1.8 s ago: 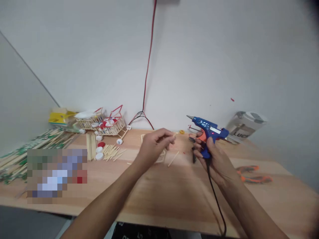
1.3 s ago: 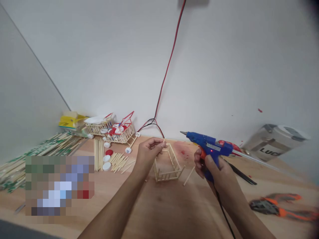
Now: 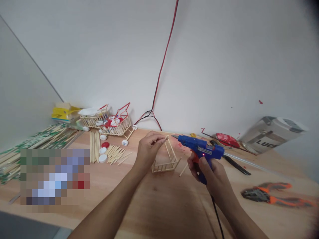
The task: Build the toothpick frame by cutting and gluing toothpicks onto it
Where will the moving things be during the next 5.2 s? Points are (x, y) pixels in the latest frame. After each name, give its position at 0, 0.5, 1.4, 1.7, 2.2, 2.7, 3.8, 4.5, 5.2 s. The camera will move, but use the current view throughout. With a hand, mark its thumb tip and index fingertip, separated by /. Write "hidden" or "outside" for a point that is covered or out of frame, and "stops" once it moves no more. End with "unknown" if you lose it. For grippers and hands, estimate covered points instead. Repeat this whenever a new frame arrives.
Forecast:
right hand: (198, 155)/(191, 163) (196, 158)/(189, 167) (195, 156)/(192, 166) (195, 156)/(192, 167) (195, 156)/(193, 167) (196, 157)/(194, 169) (198, 156)/(195, 167) (197, 156)/(198, 169) (196, 158)/(197, 171)

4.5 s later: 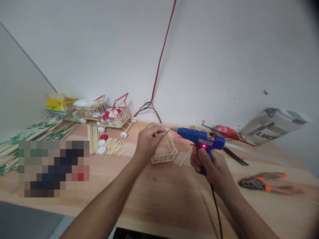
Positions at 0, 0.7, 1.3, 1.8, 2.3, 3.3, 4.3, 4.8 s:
blue hot glue gun: (203, 139) (202, 140) (202, 138) (202, 138) (214, 134) (279, 173) (283, 178) (283, 178)
short cut toothpick: (167, 130) (167, 130) (167, 131) (168, 130) (164, 128) (165, 127) (177, 134) (179, 137)
left hand: (166, 132)/(168, 133) (166, 132)/(167, 134) (166, 133)/(168, 133) (166, 133)/(168, 132) (165, 132)/(165, 132) (166, 130)/(165, 128) (177, 139)/(168, 138) (180, 143)/(170, 139)
right hand: (198, 147)/(198, 160) (197, 149)/(197, 162) (200, 146)/(197, 157) (202, 145)/(195, 154) (210, 143)/(200, 147) (281, 181)/(282, 176) (184, 140)/(178, 138) (179, 139)/(179, 142)

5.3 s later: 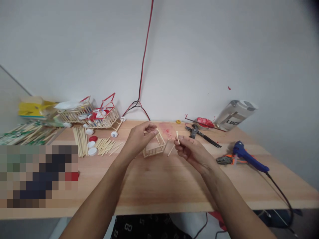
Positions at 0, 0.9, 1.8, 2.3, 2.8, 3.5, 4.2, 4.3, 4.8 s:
short cut toothpick: (177, 137) (168, 147) (165, 131) (164, 132) stops
left hand: (156, 131)/(157, 128) (151, 150)/(151, 151) (152, 148)/(152, 150) stops
right hand: (179, 138)/(179, 143) (171, 149)/(170, 151) (168, 145)/(167, 146) (165, 146)/(164, 146) (163, 145)/(163, 147) (161, 145)/(161, 147) stops

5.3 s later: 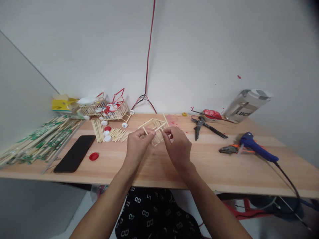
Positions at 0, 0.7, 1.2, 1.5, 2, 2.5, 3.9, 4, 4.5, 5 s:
toothpick basket frame: (155, 131) (155, 131) (155, 132) (156, 132) (157, 131) (157, 131) (158, 132) (158, 132) (160, 133) (163, 133)
left hand: (155, 133)/(155, 135) (154, 132)/(155, 134) (154, 132)/(154, 134) (153, 132)/(154, 134) (154, 132)/(155, 133) (154, 132)/(154, 134) (150, 119)/(148, 115) (154, 116)/(152, 115) (159, 121)/(158, 124) (159, 128)/(159, 131)
right hand: (164, 132)/(165, 134) (164, 133)/(164, 134) (165, 133)/(164, 134) (173, 129)/(173, 129) (168, 132)/(158, 135) (168, 134)/(163, 135) (169, 136)/(168, 138) (169, 136)/(168, 138) (170, 135)/(169, 138) (170, 136)/(170, 140)

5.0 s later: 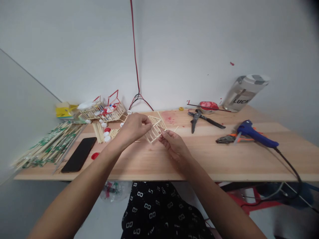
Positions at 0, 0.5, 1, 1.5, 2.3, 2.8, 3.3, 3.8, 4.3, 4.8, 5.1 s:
left hand: (149, 124)/(151, 127) (151, 125)/(154, 128) (152, 127)/(155, 129) (145, 122)/(147, 123) (151, 146)/(142, 141) (148, 142)/(144, 140) (152, 144)/(147, 142) (149, 139)/(150, 137) (147, 138)/(148, 137) (146, 135)/(150, 134) (145, 135)/(150, 133)
right hand: (162, 131)/(163, 134) (162, 131)/(163, 133) (163, 131)/(163, 133) (164, 130)/(162, 131) (162, 132)/(161, 132) (161, 132)/(160, 134) (161, 132)/(162, 134) (161, 133)/(161, 135) (177, 131)/(175, 127) (171, 129)/(170, 126) (165, 130)/(165, 128)

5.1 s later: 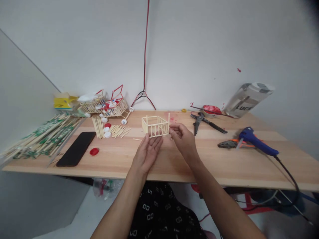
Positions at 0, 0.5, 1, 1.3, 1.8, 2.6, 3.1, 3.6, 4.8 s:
toothpick basket frame: (156, 126) (155, 128) (155, 128) (157, 129) (159, 134) (156, 133) stops
short cut toothpick: (169, 118) (169, 125) (169, 123) (173, 124) (177, 135) (173, 130) stops
left hand: (149, 133)/(154, 132) (150, 134)/(154, 134) (153, 135)/(155, 134) (156, 138)/(159, 136) (161, 148)/(164, 146) (165, 146)/(164, 138) (165, 144)/(166, 138) (165, 144)/(166, 141) (165, 144)/(166, 145)
right hand: (170, 130)/(170, 127) (169, 131)/(169, 130) (171, 130)/(172, 126) (172, 133)/(170, 133) (177, 138)/(178, 138) (173, 136)/(173, 134) (173, 141)/(171, 142) (168, 142)/(166, 143) (168, 141)/(167, 144)

